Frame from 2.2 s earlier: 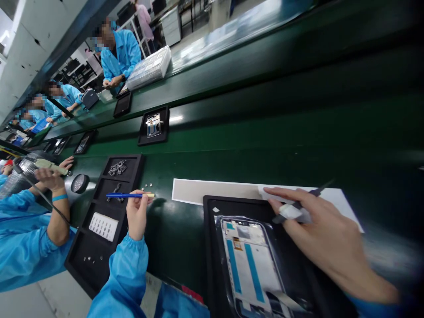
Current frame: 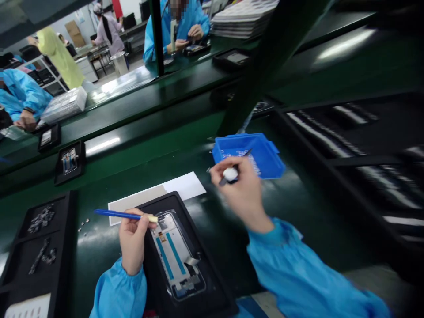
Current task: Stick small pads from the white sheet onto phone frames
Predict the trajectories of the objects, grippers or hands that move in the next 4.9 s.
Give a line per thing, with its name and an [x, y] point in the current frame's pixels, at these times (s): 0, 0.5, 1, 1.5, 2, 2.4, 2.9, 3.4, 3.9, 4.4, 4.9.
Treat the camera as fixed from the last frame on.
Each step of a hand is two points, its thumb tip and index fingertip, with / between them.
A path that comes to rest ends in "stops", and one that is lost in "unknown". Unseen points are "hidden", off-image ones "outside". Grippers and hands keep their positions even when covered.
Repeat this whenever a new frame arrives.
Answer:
blue pen-shaped pick-up tool: [126, 216] [133, 216] [147, 217] [151, 218] [156, 219] [154, 219] [119, 222] [176, 248] [175, 247] [171, 214] [171, 205]
black tweezers with white wrap: [232, 172] [206, 193] [181, 210] [181, 211] [181, 210] [181, 210] [180, 213] [184, 210] [198, 188] [185, 172] [182, 176]
left hand: [147, 214]/[141, 215] [153, 214]/[147, 212] [162, 217]/[160, 215] [165, 216]/[163, 214] [167, 215]/[166, 213] [167, 216]/[165, 214] [138, 218]/[141, 222] [161, 236]/[169, 225] [158, 223]/[167, 214] [166, 205]/[162, 205] [169, 205]/[168, 192]
right hand: [211, 172]/[219, 168] [197, 191]/[192, 189] [185, 214]/[170, 211] [185, 213]/[169, 210] [184, 213]/[169, 210] [183, 213]/[168, 209] [182, 216]/[169, 214] [181, 211]/[172, 210] [188, 182]/[182, 182] [173, 169]/[173, 171] [171, 176]/[178, 178]

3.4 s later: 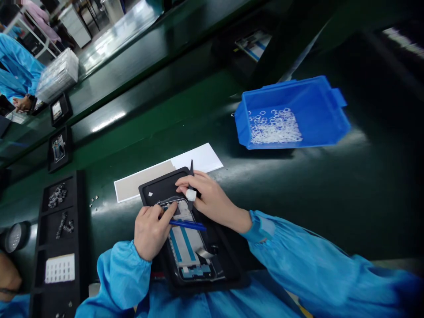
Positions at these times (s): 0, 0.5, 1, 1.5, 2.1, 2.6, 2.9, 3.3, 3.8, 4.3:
blue pen-shaped pick-up tool: [182, 224] [181, 224] [177, 191] [178, 181] [176, 179] [171, 193] [174, 195] [175, 196] stops
black tweezers with white wrap: [191, 187] [210, 161] [194, 144] [190, 148] [196, 147] [204, 204] stops
left hand: [166, 213]/[175, 203] [163, 201]/[172, 192] [172, 182]/[168, 182] [176, 181]/[174, 167] [175, 181]/[174, 167] [172, 201]/[171, 207] [173, 204]/[172, 209] stops
right hand: [188, 188]/[177, 188] [197, 156]/[190, 157] [178, 142]/[179, 144] [176, 151]/[185, 152] [180, 144]/[190, 150] [186, 202]/[194, 210] stops

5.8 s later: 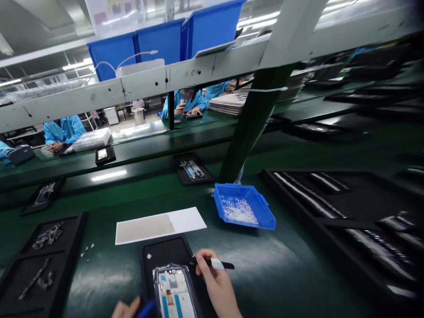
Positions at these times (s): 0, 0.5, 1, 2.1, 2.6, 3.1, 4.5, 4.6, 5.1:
blue pen-shaped pick-up tool: hidden [116, 254] [120, 177] [138, 198] [161, 260] outside [79, 260] [95, 262] [138, 268]
black tweezers with white wrap: [213, 263] [231, 240] [194, 239] [208, 226] [198, 234] [193, 239] [185, 263] [188, 259] [186, 252]
black tray with phone frame: hidden [152, 244] [127, 174] [119, 180] stops
black tray with yellow-tabbed phone frame: [192, 169] [192, 169] [192, 169] [172, 196] [182, 280] [177, 304] stops
right hand: [199, 253]/[196, 260] [221, 229]/[206, 223] [187, 232]/[178, 224] [202, 219]/[196, 211] [190, 230]/[186, 220] [185, 240]/[180, 225] [173, 258]/[169, 252] [173, 256]/[170, 247] [171, 254]/[171, 240]

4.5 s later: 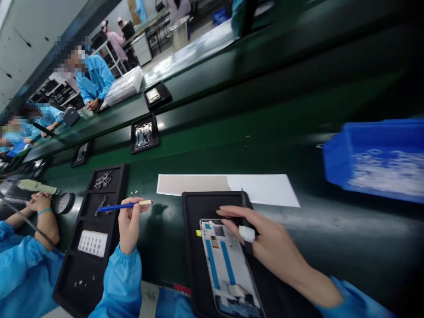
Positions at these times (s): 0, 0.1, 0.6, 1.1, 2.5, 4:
blue pen-shaped pick-up tool: [125, 206] [138, 211] [182, 224] [186, 215] [200, 214] [170, 209]
black tweezers with white wrap: [246, 228] [252, 225] [251, 218] [257, 217] [247, 224] [245, 224]
left hand: [137, 202]/[137, 202] [154, 207]/[152, 207] [206, 218]/[201, 217] [213, 214]/[201, 206] [215, 219]/[217, 215] [189, 205]/[192, 211]
right hand: [228, 220]/[220, 212] [227, 218]/[223, 207] [225, 217]/[227, 201] [237, 221]/[236, 201] [246, 223]/[227, 213] [238, 221]/[227, 213]

